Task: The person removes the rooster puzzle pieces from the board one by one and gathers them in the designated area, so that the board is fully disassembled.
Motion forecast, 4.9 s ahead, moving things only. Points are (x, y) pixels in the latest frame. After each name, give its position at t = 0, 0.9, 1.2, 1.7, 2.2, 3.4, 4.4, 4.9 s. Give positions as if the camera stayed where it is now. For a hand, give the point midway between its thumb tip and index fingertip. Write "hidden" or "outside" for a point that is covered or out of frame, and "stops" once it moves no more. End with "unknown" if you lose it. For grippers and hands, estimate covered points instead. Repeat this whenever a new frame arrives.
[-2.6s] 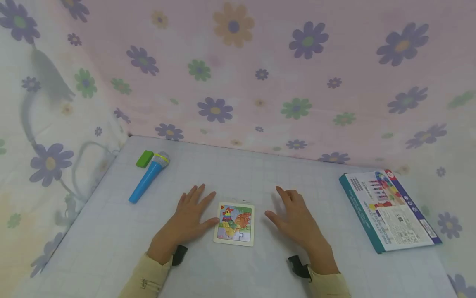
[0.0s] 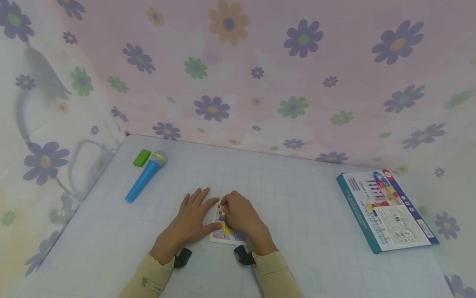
rooster head puzzle piece: (222, 209) (222, 209) (222, 210) (221, 211) (219, 209) (248, 183) (252, 179) (253, 180)
right hand: (228, 206) (227, 209) (227, 211) (224, 212) (222, 208) (252, 183) (258, 180) (259, 181)

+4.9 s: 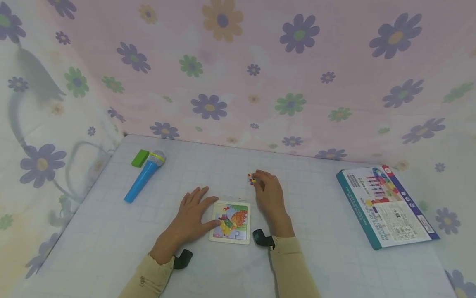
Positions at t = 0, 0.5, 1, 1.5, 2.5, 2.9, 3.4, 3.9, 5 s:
right hand: (258, 180) (253, 181) (239, 200) (238, 210) (238, 212) (236, 213) (237, 213) (236, 213) (236, 208)

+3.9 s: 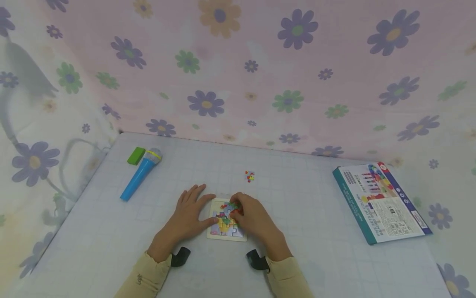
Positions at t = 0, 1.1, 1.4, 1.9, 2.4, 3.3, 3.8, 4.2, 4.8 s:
blue and green puzzle piece: (233, 207) (230, 204) (231, 203) (240, 195) (252, 188) (263, 175) stops
right hand: (234, 210) (233, 205) (235, 202) (247, 195) (259, 188) (271, 175) stops

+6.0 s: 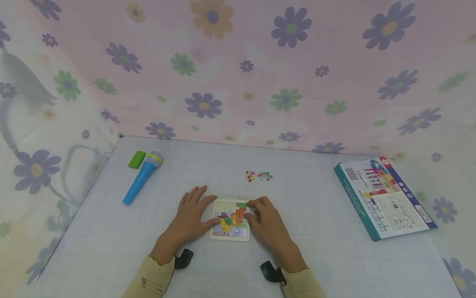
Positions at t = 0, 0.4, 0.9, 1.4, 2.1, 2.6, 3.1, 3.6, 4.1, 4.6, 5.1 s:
green and orange corner puzzle piece: (241, 209) (241, 209) (241, 209) (240, 209) (235, 209) (234, 209) (233, 211) (234, 210) (244, 201) (267, 188) (283, 177)
right hand: (250, 211) (248, 212) (247, 212) (247, 212) (241, 212) (238, 214) (238, 214) (239, 212) (250, 203) (274, 189) (291, 177)

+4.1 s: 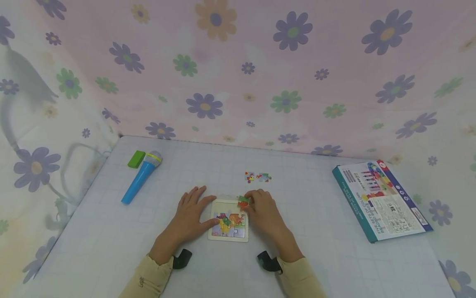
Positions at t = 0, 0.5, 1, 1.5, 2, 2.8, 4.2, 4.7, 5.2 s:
green and orange corner puzzle piece: (243, 202) (267, 189) (282, 178) stops
right hand: (249, 204) (273, 191) (290, 179) (288, 178) (288, 178) (264, 191) (229, 217) (221, 226) (221, 225)

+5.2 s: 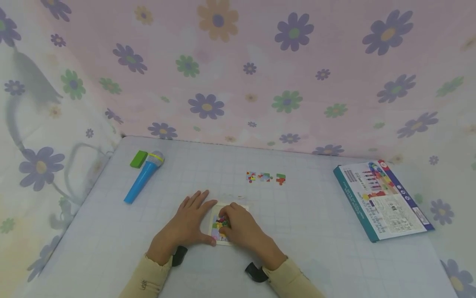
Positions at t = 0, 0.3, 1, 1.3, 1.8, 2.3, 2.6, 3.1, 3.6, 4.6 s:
purple and yellow-green puzzle piece: (219, 221) (220, 221) (219, 222) (219, 222) (218, 222) (219, 221) (224, 214) (241, 199) (247, 192) (251, 191)
right hand: (223, 225) (223, 224) (223, 225) (223, 226) (224, 222) (225, 219) (232, 213) (248, 199) (255, 191) (260, 194)

